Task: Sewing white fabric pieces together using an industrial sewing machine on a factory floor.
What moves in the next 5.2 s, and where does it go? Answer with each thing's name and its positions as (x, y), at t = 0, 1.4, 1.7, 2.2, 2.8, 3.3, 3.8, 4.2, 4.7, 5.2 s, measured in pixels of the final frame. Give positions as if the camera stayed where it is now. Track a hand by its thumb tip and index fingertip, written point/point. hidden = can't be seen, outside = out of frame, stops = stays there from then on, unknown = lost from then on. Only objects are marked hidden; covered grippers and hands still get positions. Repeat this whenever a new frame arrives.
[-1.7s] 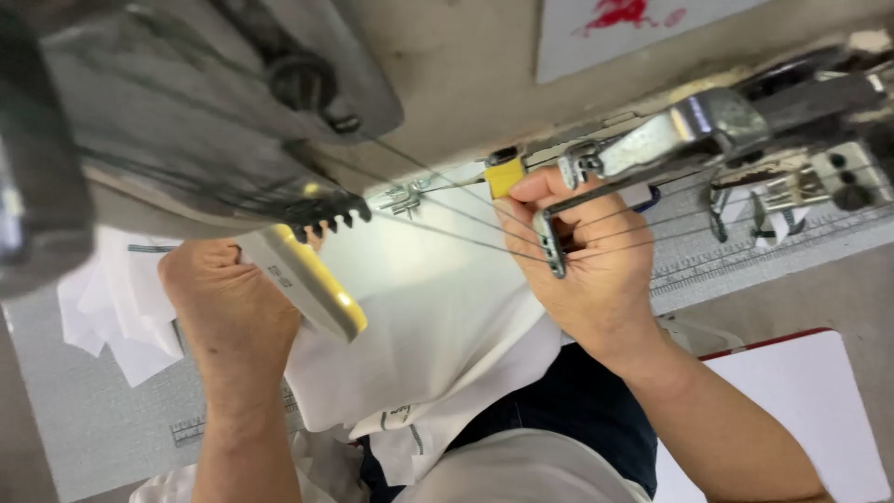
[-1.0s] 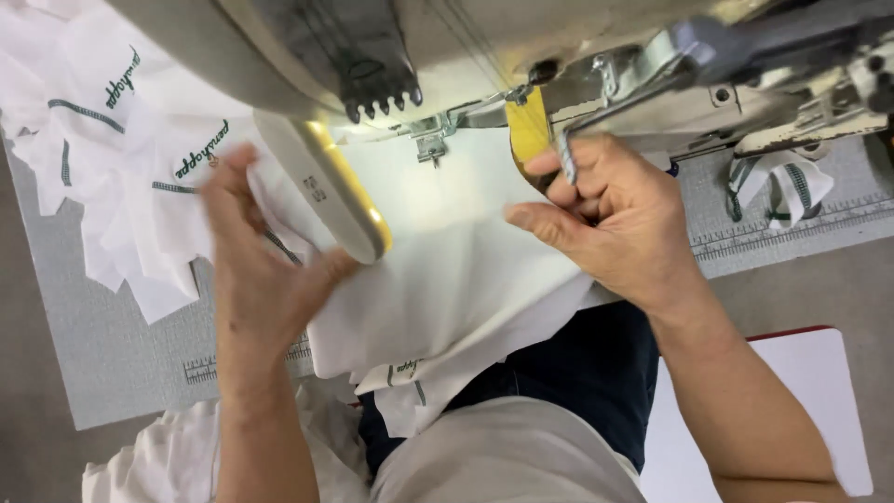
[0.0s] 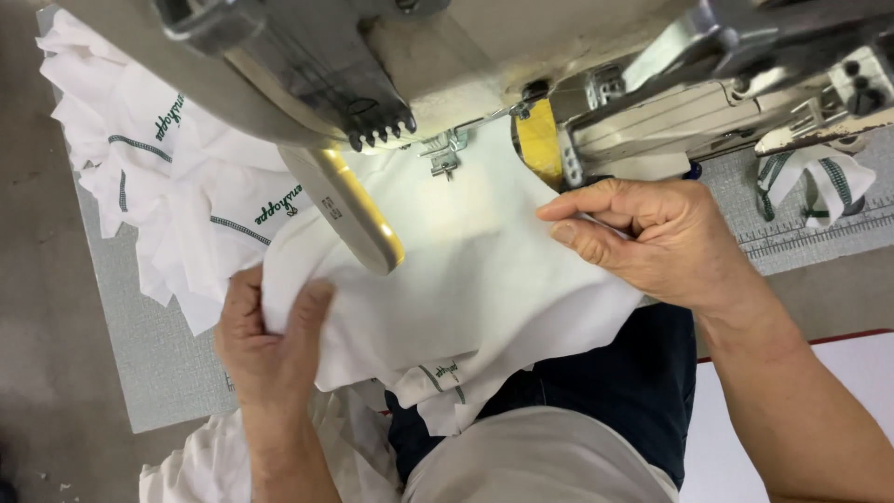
white fabric piece with green logo: (447, 272) (436, 263) (421, 264) (412, 275) (382, 258) (334, 246) (309, 251) (303, 230) (285, 199) (249, 196)
left hand: (325, 282)/(292, 273) (318, 322)/(308, 323) (283, 295)/(270, 303) (296, 324)/(291, 317) (221, 260)/(208, 244) (136, 151)/(120, 145) (457, 250)/(469, 240) (431, 266)/(443, 254) (369, 232)/(422, 200) (343, 225)/(387, 192)
right hand: (554, 238)/(546, 212) (547, 247)/(571, 267) (539, 248)/(545, 250) (547, 251)/(541, 224) (533, 248)/(527, 228) (517, 250)/(511, 229) (533, 253)/(523, 229) (525, 244)/(511, 227) (516, 204)/(499, 191) (511, 145)/(485, 134)

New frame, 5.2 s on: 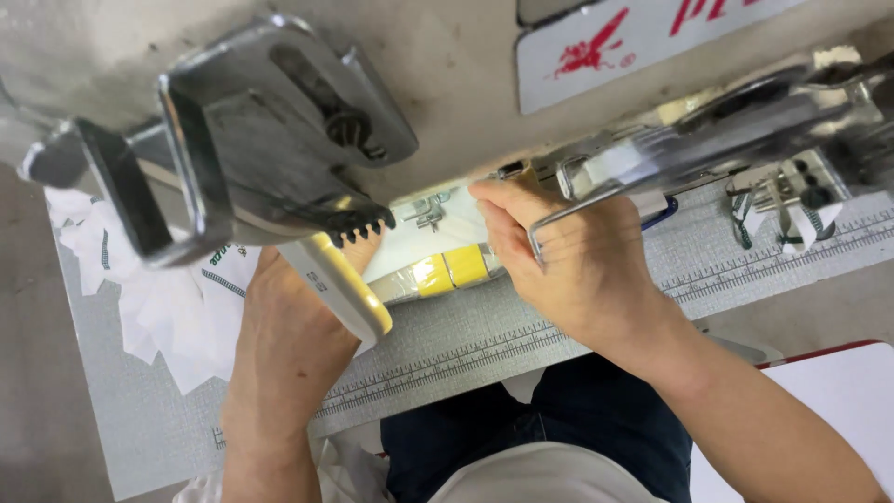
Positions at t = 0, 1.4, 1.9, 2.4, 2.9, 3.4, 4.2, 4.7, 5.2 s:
white fabric piece with green logo: (244, 272) (209, 276) stops
white fabric piece with green logo: hidden outside outside outside (337, 429) (359, 425) (380, 405) (421, 372) (438, 364)
left hand: (339, 282)/(382, 246) outside outside outside (407, 342)/(357, 367) (396, 360)/(395, 367) (376, 305)/(390, 317) (386, 254)/(360, 289) (381, 235)/(346, 258)
right hand: (503, 200)/(478, 191) (449, 405)/(440, 394) outside (379, 467)/(373, 431) (429, 369)/(433, 356) (444, 375)/(439, 350) (478, 313)/(475, 290) (510, 270)/(524, 242) (515, 244)/(538, 247)

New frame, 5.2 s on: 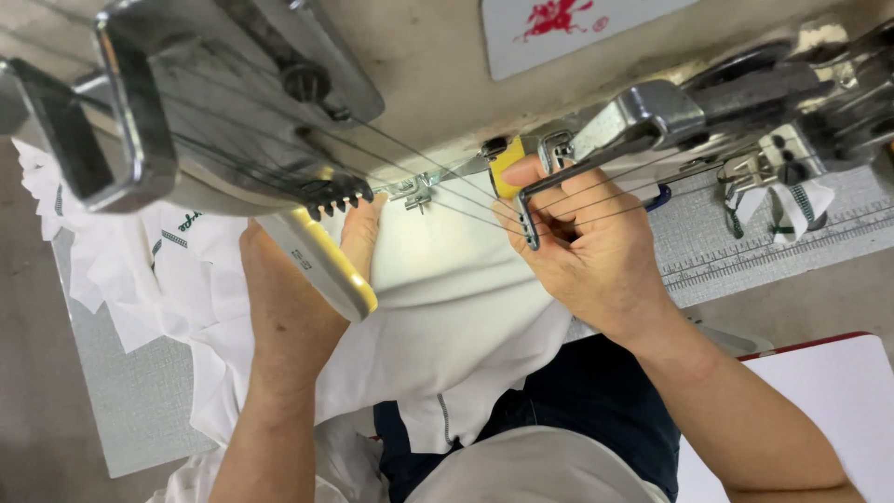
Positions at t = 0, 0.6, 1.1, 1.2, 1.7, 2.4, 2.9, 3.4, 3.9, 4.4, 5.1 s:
white fabric piece with green logo: (426, 328) (431, 318) (430, 317) (426, 314) (432, 313) (435, 312) (414, 310) (409, 306) (375, 296) (341, 269) (342, 266)
left hand: (372, 202)/(336, 222) (371, 193)/(330, 199) (359, 319)/(333, 309) (334, 333)/(325, 333) (310, 317)/(301, 315) (312, 359)/(300, 347) (247, 306)/(234, 297) (310, 347)/(301, 343) (224, 295)/(214, 309) (160, 185)/(161, 184) (338, 310)/(349, 344)
right hand: (504, 213)/(526, 215) (509, 208)/(509, 186) (538, 275)/(533, 253) (543, 271)/(529, 246) (538, 273)/(525, 236) (553, 282)/(544, 251) (541, 276)/(536, 250) (542, 270)/(561, 265) (530, 271)/(551, 274) (519, 270)/(587, 301) (530, 292)/(521, 271)

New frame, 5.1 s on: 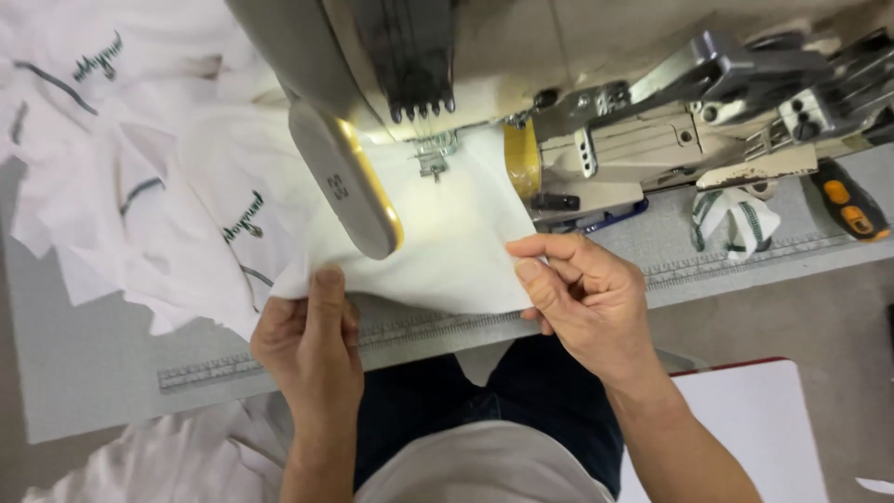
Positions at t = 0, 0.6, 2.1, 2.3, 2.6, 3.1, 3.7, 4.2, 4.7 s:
white fabric piece with green logo: (335, 231) (318, 209) (182, 106) (200, 134) (225, 174) stops
white fabric piece with green logo: hidden hidden hidden hidden hidden outside outside (257, 425) (402, 315)
left hand: (330, 270)/(337, 306) (291, 207)/(279, 272) (140, 198)/(124, 145) unknown
right hand: (522, 270)/(515, 251) (507, 234)/(497, 219) (500, 151)/(499, 185) (513, 166)/(504, 189) (496, 234)/(489, 238) (344, 421)/(335, 415) outside (356, 319)/(367, 308) (498, 224)/(524, 192)

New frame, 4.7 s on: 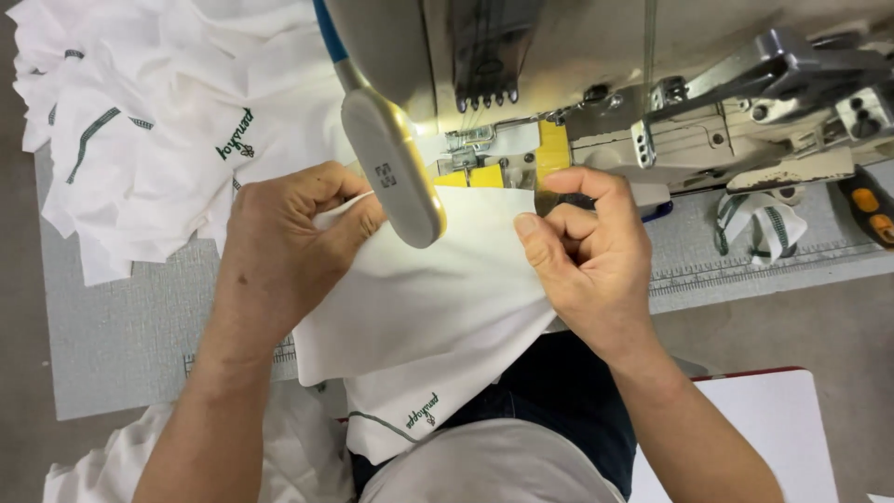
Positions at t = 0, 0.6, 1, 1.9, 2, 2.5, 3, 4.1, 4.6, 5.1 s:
white fabric piece with green logo: (426, 307) (455, 283) (455, 284) (467, 279) (468, 279) (464, 267) (461, 285) (440, 278) (407, 263) (408, 250)
left hand: (375, 210)/(383, 220) (398, 218)/(406, 192) (398, 219)/(391, 212) (395, 200)/(386, 214) (402, 197)/(389, 216) (396, 182)/(367, 218) (363, 369)/(350, 385) (283, 330)/(274, 324) (216, 261)/(204, 260) (385, 276)/(342, 263)
right hand: (524, 222)/(550, 190) (535, 211)/(564, 187) (536, 203)/(560, 212) (533, 190)/(553, 203) (535, 188)/(557, 173) (538, 176)/(556, 169) (555, 237)/(557, 217) (555, 246)/(568, 249) (547, 242)/(542, 220) (542, 236)/(539, 225)

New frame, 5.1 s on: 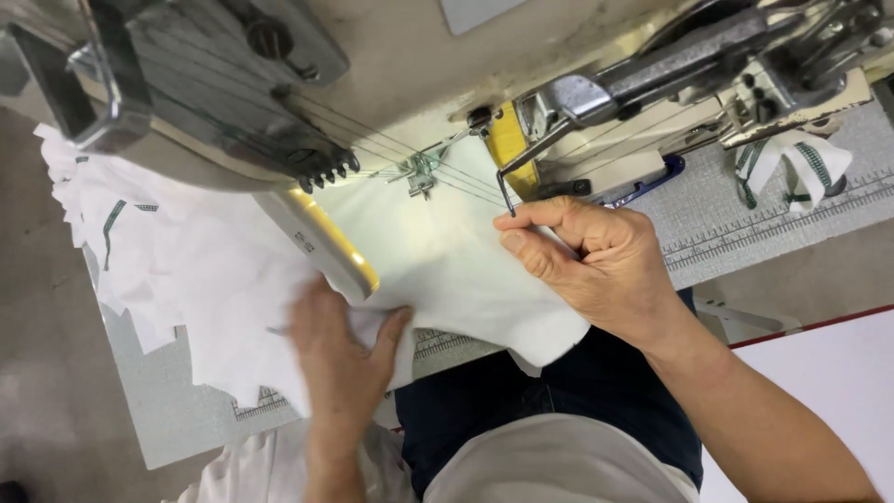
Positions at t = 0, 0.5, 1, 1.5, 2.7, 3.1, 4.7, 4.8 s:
white fabric piece with green logo: (384, 279) (372, 271) (350, 259) (298, 265) (247, 243) (215, 240) (237, 271) (237, 271)
left hand: (377, 303)/(331, 300) (298, 319)/(293, 312) (227, 264)/(224, 257) (449, 264)/(436, 240) (341, 236)/(374, 194) (334, 234)/(340, 236) outside outside
right hand: (511, 240)/(508, 228) (512, 250)/(508, 234) (503, 242)/(497, 228) (506, 224)/(495, 213) (490, 166)/(470, 162) (486, 143)/(486, 165) (460, 365)/(437, 346) (460, 363)/(438, 346)

